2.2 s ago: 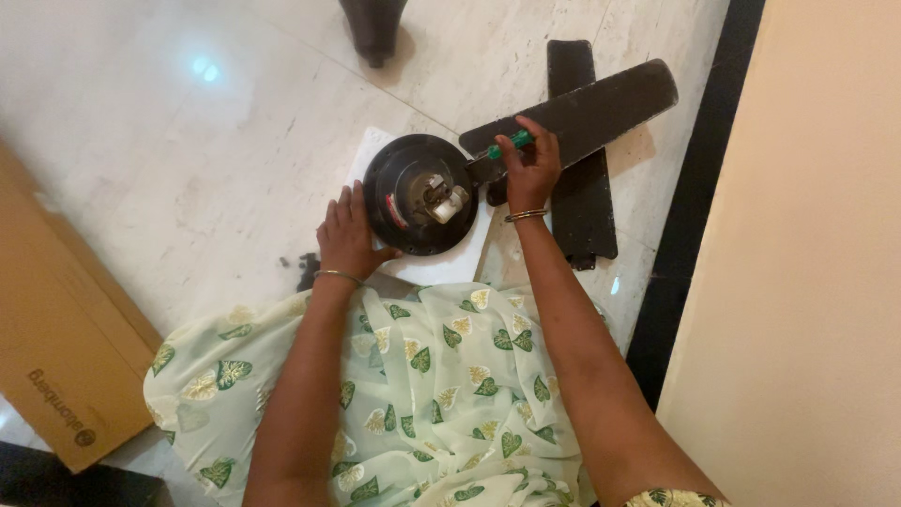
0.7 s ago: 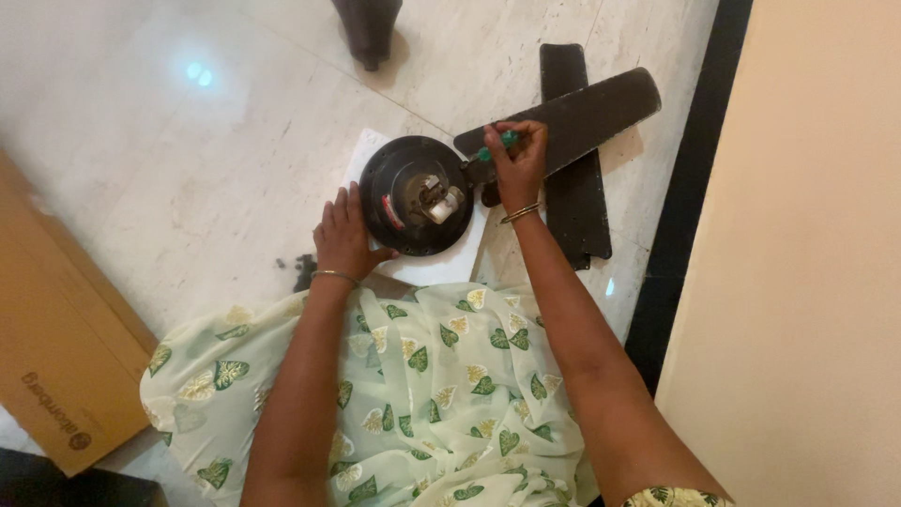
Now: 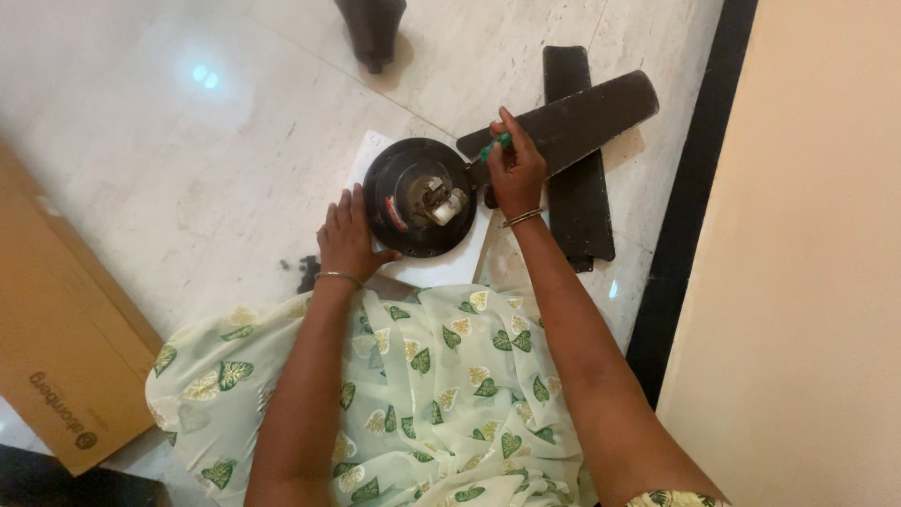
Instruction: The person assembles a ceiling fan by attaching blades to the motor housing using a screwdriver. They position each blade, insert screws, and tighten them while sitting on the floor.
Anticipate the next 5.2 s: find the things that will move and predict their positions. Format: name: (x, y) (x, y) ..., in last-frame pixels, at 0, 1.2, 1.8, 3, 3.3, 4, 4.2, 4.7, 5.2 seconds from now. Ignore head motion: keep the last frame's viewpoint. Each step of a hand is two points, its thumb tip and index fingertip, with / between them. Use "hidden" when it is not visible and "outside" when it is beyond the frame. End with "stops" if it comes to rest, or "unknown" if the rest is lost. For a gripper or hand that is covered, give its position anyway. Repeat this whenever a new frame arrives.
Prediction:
green-handled screwdriver: (489, 149) (489, 147) (489, 153) (456, 74) (456, 74) (493, 113) (540, 149) (551, 185) (539, 181)
left hand: (399, 258)/(355, 186) (397, 259)/(354, 187) (399, 259)/(354, 187) (400, 260)/(357, 187) (401, 256)/(360, 184) (405, 277)/(372, 213) (402, 275)/(366, 214) (411, 285)/(380, 226) (414, 280)/(387, 223)
right hand: (498, 141)/(504, 109) (495, 142)/(501, 100) (488, 140)/(499, 111) (465, 138)/(464, 121) (462, 123)/(467, 98) (487, 130)/(492, 113) (526, 155)/(531, 142) (529, 173)/(531, 157) (523, 161)/(518, 144)

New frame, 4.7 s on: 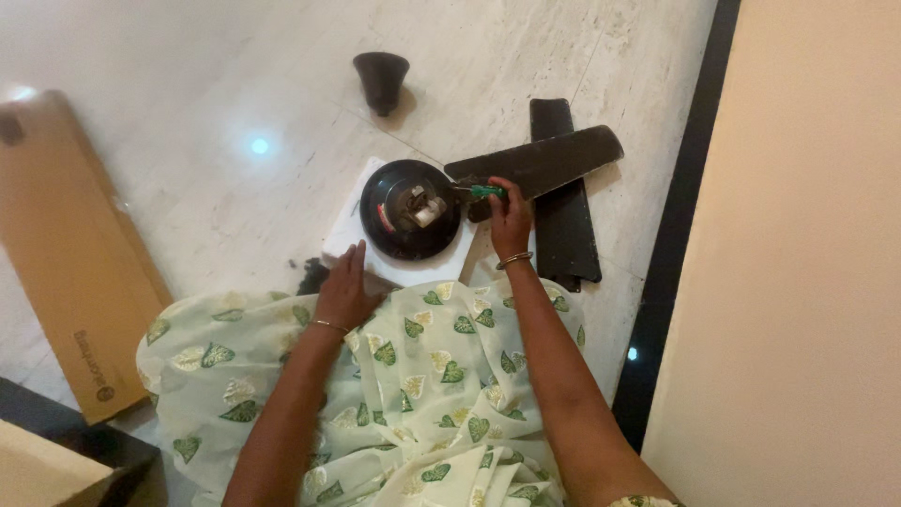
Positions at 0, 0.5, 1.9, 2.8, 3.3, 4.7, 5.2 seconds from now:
green-handled screwdriver: (480, 190) (467, 185) (460, 170) (472, 173) (464, 162) (464, 176) hidden
right hand: (491, 195)/(493, 181) (483, 183)/(479, 168) (472, 168)/(465, 157) (471, 167)/(486, 147) (462, 165)/(472, 125) (472, 180)/(468, 168) (466, 172)/(461, 166)

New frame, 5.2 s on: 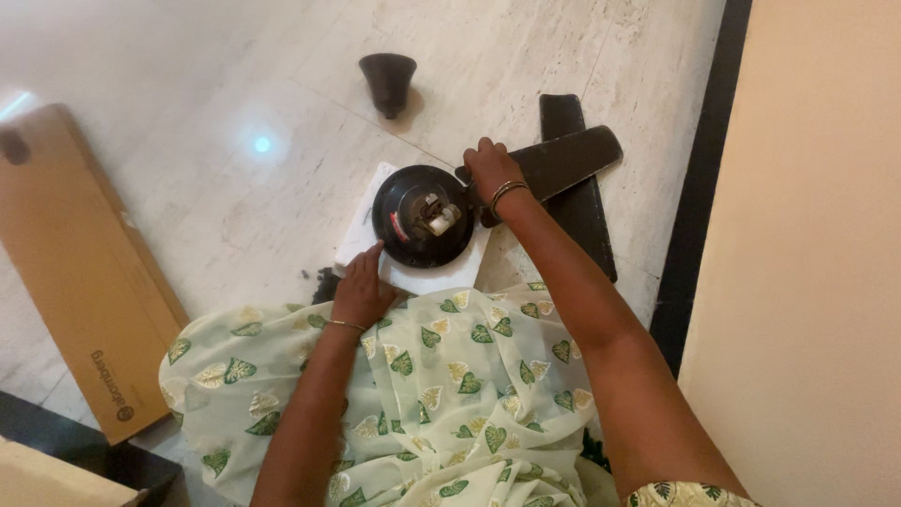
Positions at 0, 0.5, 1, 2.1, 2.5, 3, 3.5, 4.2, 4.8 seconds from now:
right hand: (478, 170)/(473, 164) (477, 167)/(476, 165) (474, 174)/(484, 175) (472, 178)/(472, 174) (466, 176)/(477, 173) (465, 182)/(471, 162) (473, 177)/(475, 164) (463, 203)/(469, 203) (466, 210)/(467, 200)

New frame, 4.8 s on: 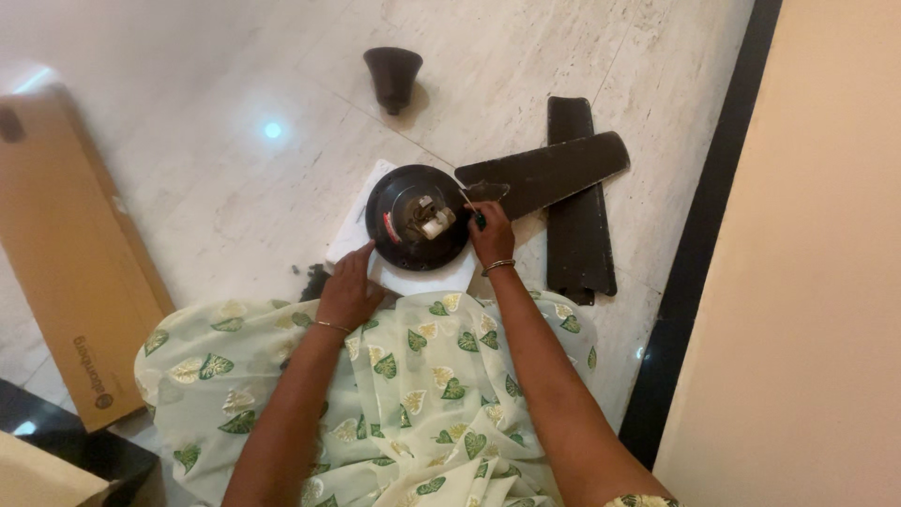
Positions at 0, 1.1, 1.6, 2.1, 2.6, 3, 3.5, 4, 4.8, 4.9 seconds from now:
green-handled screwdriver: (474, 211) (475, 212) (479, 212) (477, 214) (480, 212) (500, 214) (479, 199) stops
right hand: (471, 214)/(472, 204) (466, 213)/(472, 199) (466, 212)/(476, 194) (469, 212)/(476, 192) (464, 214)/(476, 198) (487, 200)/(484, 199) (461, 197)/(467, 197) (463, 199)/(466, 195) stops

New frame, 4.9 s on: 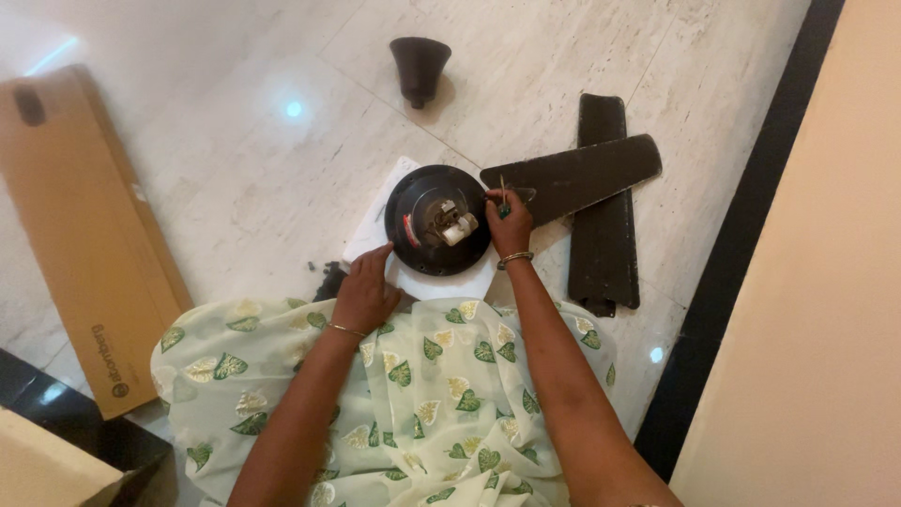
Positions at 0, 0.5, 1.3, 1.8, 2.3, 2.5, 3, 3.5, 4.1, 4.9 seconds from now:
green-handled screwdriver: (504, 203) (522, 200) (386, 248) (333, 260) (392, 268) (422, 300) (406, 300) (420, 306) hidden hidden
dark fan blade with gold ornament: (573, 177) (573, 177) (573, 177) (573, 177) (573, 177) (573, 177) (573, 177) (573, 177) (577, 183) (632, 183)
small dark screw: (487, 196) (490, 195) (352, 270) (336, 266) hidden hidden hidden hidden hidden hidden
left hand: (397, 293)/(390, 244) (398, 293)/(387, 244) (416, 352)/(403, 328) (425, 317)/(410, 284) (411, 329)/(396, 313) (411, 327)/(392, 307) (393, 309)/(383, 289) (404, 316)/(392, 299) (402, 311)/(397, 296) (411, 314)/(403, 299)
right hand: (490, 202)/(492, 194) (503, 196)/(503, 193) (368, 268)/(361, 267) (346, 266)/(343, 268) (379, 285)/(377, 273) (417, 314)/(414, 301) (422, 314)/(415, 306) (478, 253)/(497, 227) (524, 224)/(517, 230) (594, 241)/(608, 227)

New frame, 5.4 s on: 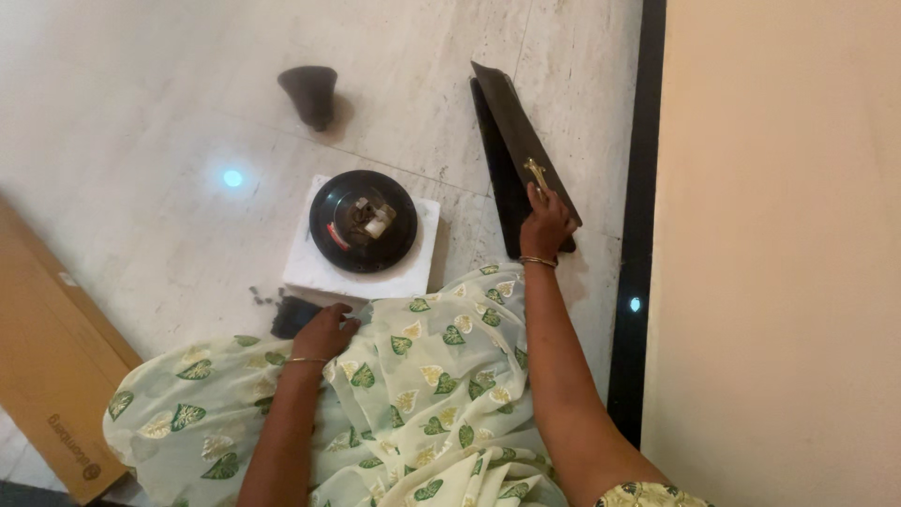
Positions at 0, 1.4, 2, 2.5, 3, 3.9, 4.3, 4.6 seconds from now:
dark fan blade with gold ornament: (525, 144) (507, 164) stops
round black fan motor housing: (363, 221) (356, 225) (358, 238) (357, 234) (348, 236) (341, 235) (350, 238) (370, 248)
left hand: (357, 322)/(348, 309) (327, 270)/(306, 249) (324, 271)/(307, 251) (322, 273)/(305, 251) (307, 268)/(304, 252) (307, 281)/(306, 277) (300, 264)/(308, 267) (320, 260)/(319, 254)
right hand: (537, 209)/(530, 183) (412, 241)/(412, 233) (409, 235)/(413, 229) (409, 238)/(414, 224) (398, 230)/(397, 223) (378, 221)/(384, 210) (400, 230)/(400, 222) (425, 253)/(422, 248)

